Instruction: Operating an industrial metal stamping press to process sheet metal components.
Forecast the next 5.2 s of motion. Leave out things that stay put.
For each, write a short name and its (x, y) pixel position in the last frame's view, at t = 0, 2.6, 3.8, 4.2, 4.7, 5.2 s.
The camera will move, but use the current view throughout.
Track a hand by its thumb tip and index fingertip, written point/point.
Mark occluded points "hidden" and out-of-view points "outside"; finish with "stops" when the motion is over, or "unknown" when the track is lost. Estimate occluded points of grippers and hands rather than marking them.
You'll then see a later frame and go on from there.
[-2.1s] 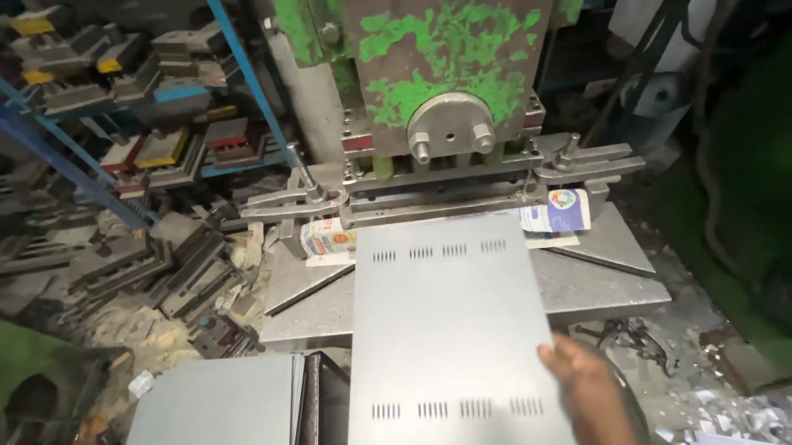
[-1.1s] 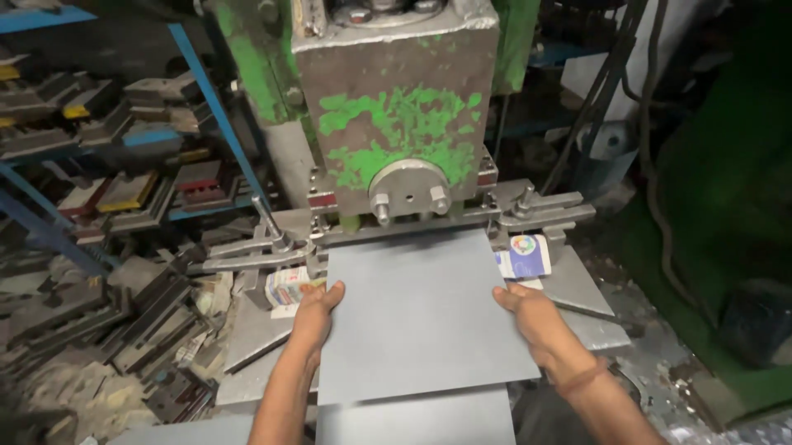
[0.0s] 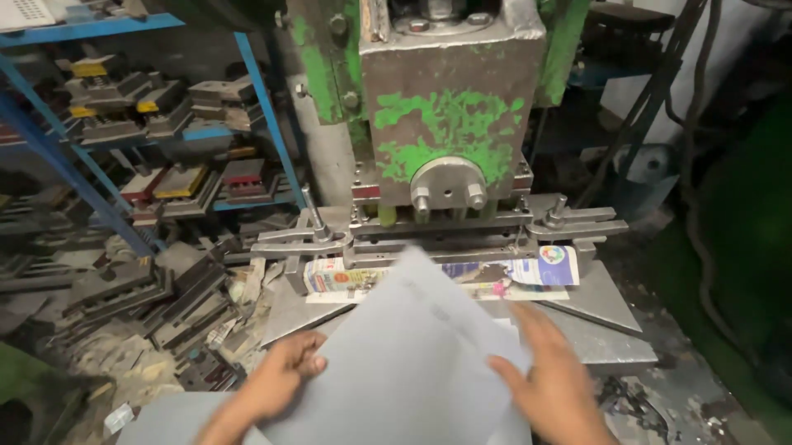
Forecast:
grey metal sheet: (402, 377) (457, 336) stops
grey metal sheet: (171, 420) (347, 368) (453, 312) (436, 357) (424, 374) (454, 316)
right hand: (496, 365)/(513, 305) (484, 370)/(459, 384) (529, 297)/(523, 296) (532, 388)/(544, 355) (511, 362)/(504, 359) (526, 292)/(519, 301)

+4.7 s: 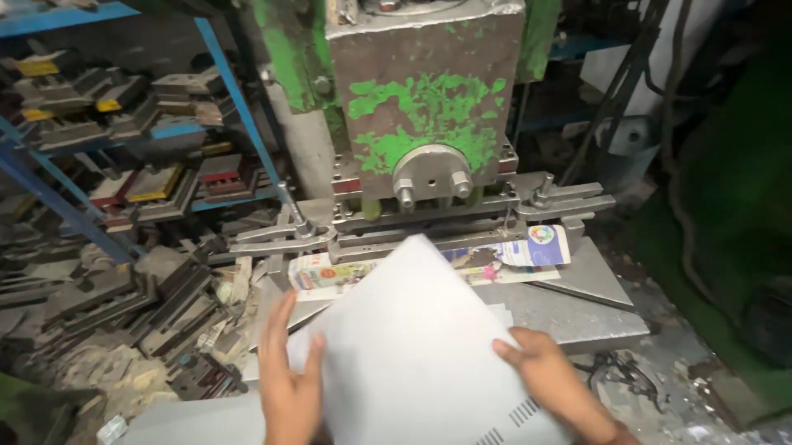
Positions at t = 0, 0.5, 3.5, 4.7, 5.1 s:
grey metal sheet: (415, 365) (445, 298) (457, 385) stops
grey metal sheet: (192, 423) (192, 423) (392, 348) (454, 286) (441, 305)
left hand: (320, 340)/(293, 298) (359, 312)/(370, 306) (305, 433)/(306, 407) (365, 291)/(374, 291) (360, 327)/(363, 312)
right hand: (501, 346)/(494, 343) (513, 275)/(507, 284) (502, 375)/(494, 360) (513, 281)/(504, 281) (515, 321)/(513, 327)

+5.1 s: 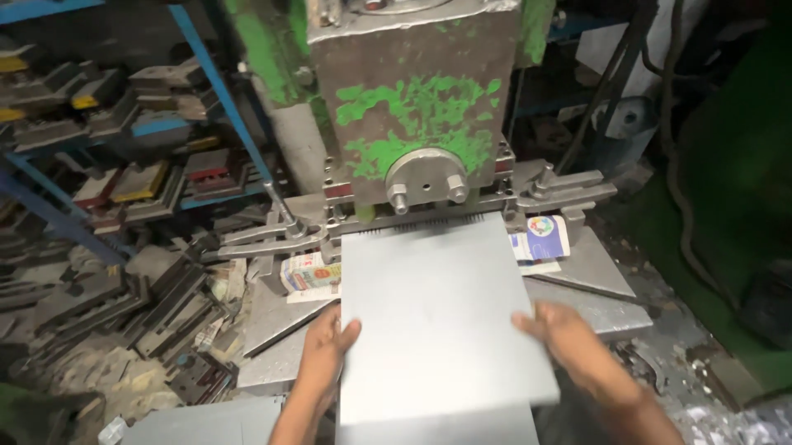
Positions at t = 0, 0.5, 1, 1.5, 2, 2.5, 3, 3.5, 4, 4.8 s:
grey metal sheet: (439, 315) (391, 413) (452, 302) (449, 288) (448, 291) (452, 373) stops
grey metal sheet: (198, 423) (198, 423) (198, 423) (198, 423) (198, 423) (198, 423) (240, 392) (443, 289) (456, 293) (409, 403)
left hand: (355, 329)/(357, 311) (338, 316)/(361, 300) (358, 315)/(374, 312) (350, 294)/(361, 290) (282, 301)/(290, 284) unknown
right hand: (519, 319)/(517, 324) (456, 345)/(471, 347) (532, 274)/(518, 277) (514, 263)/(502, 263) (519, 264)/(513, 267) (536, 400)/(547, 361) (436, 373)/(401, 396) (526, 273)/(522, 282) (524, 269)/(523, 269) (473, 352)/(471, 351)

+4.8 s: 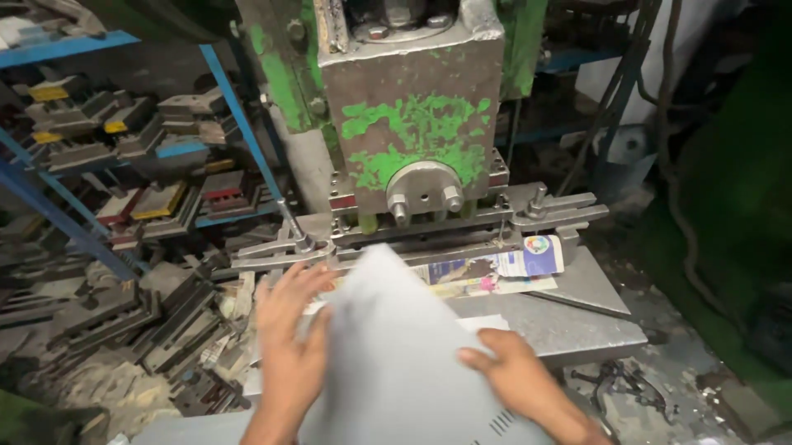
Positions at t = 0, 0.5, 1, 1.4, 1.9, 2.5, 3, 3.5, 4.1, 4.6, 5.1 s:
grey metal sheet: (402, 371) (438, 286) (433, 285) (433, 298) (425, 366) (478, 332) stops
grey metal sheet: (188, 431) (188, 431) (188, 431) (188, 431) (188, 431) (379, 359) (447, 293) (449, 292) (437, 305) (384, 393) (445, 301)
left hand: (324, 321)/(335, 289) (355, 315)/(367, 321) (358, 312)/(370, 315) (261, 330)/(269, 317) unknown
right hand: (468, 356)/(467, 356) (508, 276)/(499, 284) (508, 276)/(500, 277) (516, 279)/(504, 287) (537, 393)/(543, 369) (494, 355)/(483, 351) (525, 308)/(515, 304) (511, 286)/(511, 279) (521, 334)/(516, 337) (444, 358)/(454, 364) (525, 282)/(514, 288)

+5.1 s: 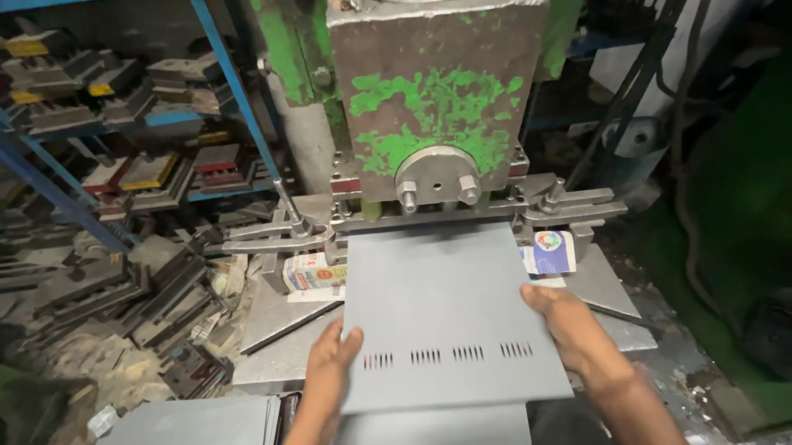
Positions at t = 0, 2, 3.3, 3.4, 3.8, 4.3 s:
grey metal sheet: (445, 315) (445, 425) stops
grey metal sheet: (188, 423) (320, 377) (432, 327) (431, 340) (393, 399) (435, 324)
left hand: (358, 336)/(360, 316) outside/(245, 434) (350, 326)/(351, 311) (341, 364)/(347, 341) (357, 337)/(377, 322) (347, 342)/(359, 332)
right hand: (528, 290)/(516, 296) (474, 382)/(445, 390) (516, 317)/(530, 324) (521, 353)/(533, 348) (440, 380)/(453, 374) (521, 293)/(510, 300)

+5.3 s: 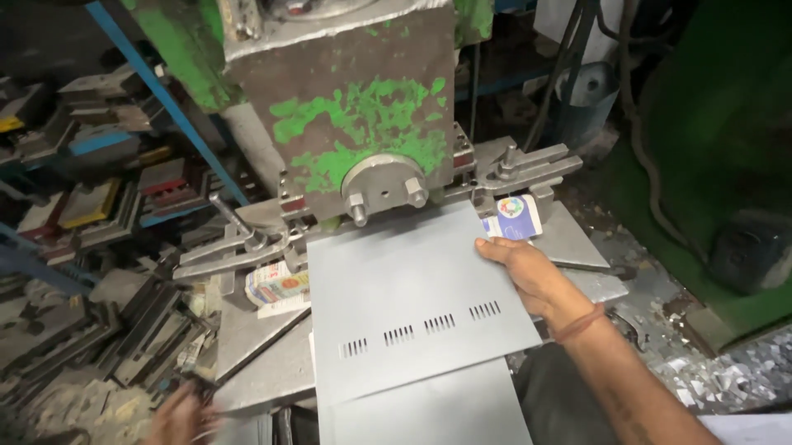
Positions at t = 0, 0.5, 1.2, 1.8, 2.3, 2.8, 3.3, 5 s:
grey metal sheet: (411, 303) (436, 414) (436, 414) (436, 414) (436, 414) (436, 414) (436, 414) hidden
grey metal sheet: outside outside (403, 343) (415, 295) (406, 316) (378, 432) (414, 310) (419, 422)
right hand: (480, 244)/(478, 249) (519, 382)/(518, 351) (495, 314)/(484, 317) (486, 259)/(483, 254) (496, 317)/(525, 320) (429, 366)/(431, 379) (494, 264)/(486, 278) (541, 350)/(542, 327)

